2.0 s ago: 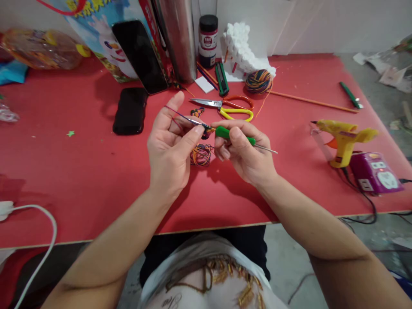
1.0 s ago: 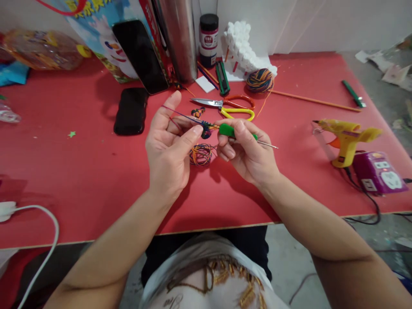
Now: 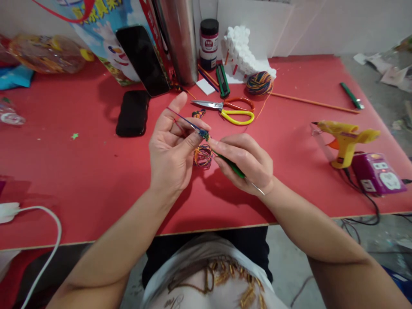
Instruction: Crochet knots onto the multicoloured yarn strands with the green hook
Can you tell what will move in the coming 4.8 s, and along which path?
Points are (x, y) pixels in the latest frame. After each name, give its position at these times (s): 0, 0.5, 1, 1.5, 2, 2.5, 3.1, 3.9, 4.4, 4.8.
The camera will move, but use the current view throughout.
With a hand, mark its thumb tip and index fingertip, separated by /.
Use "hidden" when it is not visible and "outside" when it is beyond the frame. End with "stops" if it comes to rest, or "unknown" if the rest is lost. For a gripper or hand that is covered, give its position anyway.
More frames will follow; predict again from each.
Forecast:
green crochet hook: (230, 164) (238, 144) (237, 139) (240, 136) (241, 137) (237, 134) (237, 136) (237, 130) (236, 133) (235, 136)
multicoloured yarn crochet piece: (203, 135) (209, 132) (208, 131) (213, 133) (214, 134) (214, 133) (211, 131) (214, 126) (211, 128) (207, 128)
left hand: (209, 127)/(188, 97) (214, 134)/(197, 107) (217, 133)/(196, 104) (213, 135)/(195, 102) (215, 136)/(198, 105) (213, 137)/(195, 102) (212, 130)/(195, 106) (215, 133)/(198, 104) (211, 130)/(193, 104) (209, 128)/(187, 100)
right hand: (216, 163)/(205, 142) (230, 140)/(219, 131) (234, 127)/(215, 129) (235, 125)/(222, 128) (236, 122)/(222, 129) (234, 122)/(220, 125) (234, 129)/(220, 125) (237, 120)/(224, 121) (239, 124)/(219, 121) (232, 132)/(217, 122)

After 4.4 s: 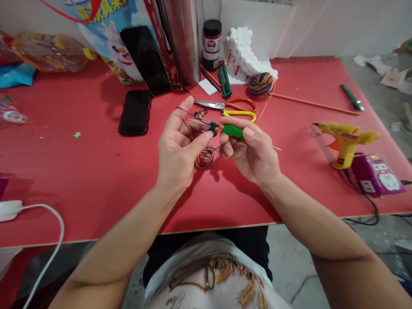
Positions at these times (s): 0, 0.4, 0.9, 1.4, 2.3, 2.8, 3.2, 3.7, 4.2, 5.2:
green crochet hook: (239, 133) (239, 136) (233, 141) (231, 139) (235, 131) (238, 131) (235, 133) (234, 133) (227, 141) (235, 135)
multicoloured yarn crochet piece: (214, 128) (211, 128) (209, 127) (213, 128) (212, 127) (211, 126) (208, 128) (210, 127) (209, 132) (215, 140)
left hand: (215, 131)/(197, 104) (212, 129)/(191, 100) (211, 127)/(193, 99) (214, 133)/(191, 99) (215, 129)/(196, 99) (213, 130)/(189, 90) (211, 127)/(190, 92) (213, 127)/(191, 100) (218, 133)/(187, 94) (219, 142)/(200, 92)
right hand: (242, 125)/(222, 121) (236, 133)/(220, 122) (234, 145)/(218, 126) (234, 147)/(222, 119) (243, 122)/(225, 118) (244, 124)/(227, 116) (237, 128)/(223, 120) (238, 130)/(224, 119) (227, 141)/(213, 125) (243, 113)/(222, 130)

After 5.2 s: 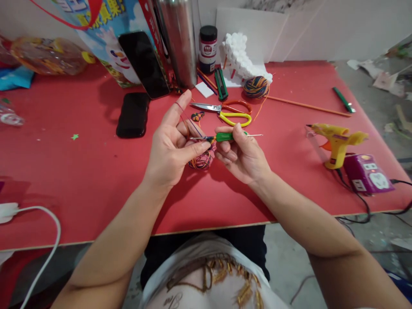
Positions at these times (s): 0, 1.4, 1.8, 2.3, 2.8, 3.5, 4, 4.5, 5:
green crochet hook: (229, 136) (247, 134) (247, 139) (240, 157) (227, 161) (222, 162) (220, 162) (218, 163) (224, 162)
multicoloured yarn crochet piece: (210, 142) (213, 156) (211, 153) (207, 147) (202, 137) (202, 138) (204, 137) (202, 138) (201, 138)
left hand: (214, 143)/(196, 95) (216, 157)/(215, 111) (212, 156)/(210, 113) (209, 146)/(198, 112) (201, 137)/(194, 117) (200, 140)/(197, 109) (204, 137)/(191, 90) (201, 140)/(192, 87) (194, 142)/(202, 90)
right hand: (236, 115)/(217, 132) (251, 112)/(235, 137) (241, 127)/(229, 144) (218, 159)/(214, 155) (211, 155)/(203, 145) (209, 159)/(198, 149) (208, 156)/(203, 143) (208, 155)/(204, 147) (210, 155)/(204, 147)

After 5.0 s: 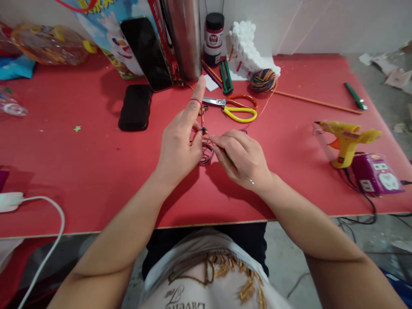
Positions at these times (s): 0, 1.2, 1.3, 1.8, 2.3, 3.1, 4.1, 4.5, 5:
green crochet hook: (228, 157) (239, 150) (239, 150) (244, 140) (250, 132) (242, 128) (252, 120) (237, 126) (239, 134)
multicoloured yarn crochet piece: (205, 132) (207, 134) (207, 134) (207, 136) (214, 143) (215, 126) (228, 117) (216, 125) (213, 132)
left hand: (197, 136)/(208, 80) (208, 133)/(227, 91) (207, 135)/(228, 87) (204, 140)/(226, 96) (212, 143)/(219, 90) (213, 128)/(205, 95) (210, 126)/(212, 94) (219, 130)/(204, 93) (219, 128)/(200, 87)
right hand: (214, 150)/(208, 141) (222, 143)/(213, 141) (221, 143)/(213, 141) (225, 135)/(220, 139) (238, 125)/(237, 131) (241, 120)/(230, 117) (256, 101)/(245, 110) (241, 114)/(231, 118) (241, 128)/(230, 129)

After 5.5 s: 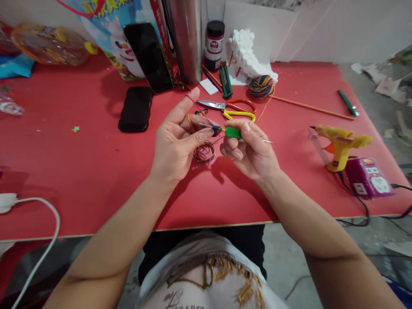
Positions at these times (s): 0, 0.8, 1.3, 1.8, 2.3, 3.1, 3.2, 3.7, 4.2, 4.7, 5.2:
left hand: (216, 130)/(201, 97) (212, 130)/(197, 98) (215, 131)/(192, 93) (213, 130)/(194, 97) (217, 131)/(192, 88) (216, 128)/(199, 94) (218, 128)/(201, 95) (215, 127)/(183, 87) (217, 130)/(190, 96) (223, 133)/(203, 99) (224, 135)/(207, 97)
right hand: (241, 120)/(227, 124) (236, 129)/(227, 127) (241, 125)/(230, 127) (238, 124)/(227, 123) (243, 126)/(233, 124) (242, 122)/(232, 124) (244, 120)/(233, 122) (239, 122)/(227, 124) (241, 118)/(227, 120) (240, 126)/(233, 129) (237, 128)/(238, 132)

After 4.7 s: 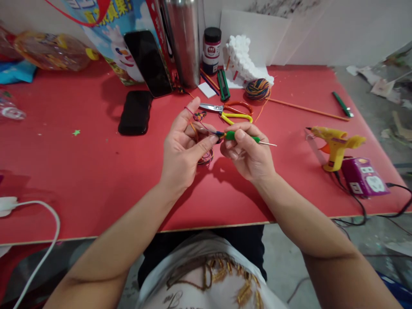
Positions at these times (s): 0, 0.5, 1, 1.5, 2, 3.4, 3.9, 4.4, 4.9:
green crochet hook: (241, 137) (240, 137) (242, 141) (241, 143) (241, 135) (233, 149) (244, 142) (248, 140) (252, 139)
multicoloured yarn crochet piece: (220, 136) (219, 137) (221, 141) (221, 144) (222, 137) (215, 135) (211, 133) stops
left hand: (220, 135)/(201, 102) (221, 137)/(205, 101) (223, 140)/(206, 95) (224, 146)/(204, 91) (223, 141)/(206, 94) (218, 134)/(196, 99) (213, 135)/(197, 99) (212, 134)/(194, 93) (212, 136)/(188, 86)
right hand: (236, 129)/(230, 131) (233, 130)/(235, 134) (239, 134)/(237, 140) (238, 137)/(235, 141) (242, 126)/(238, 133) (218, 148)/(224, 138) (237, 134)/(235, 133) (241, 132)/(241, 133) (243, 130)/(242, 132)

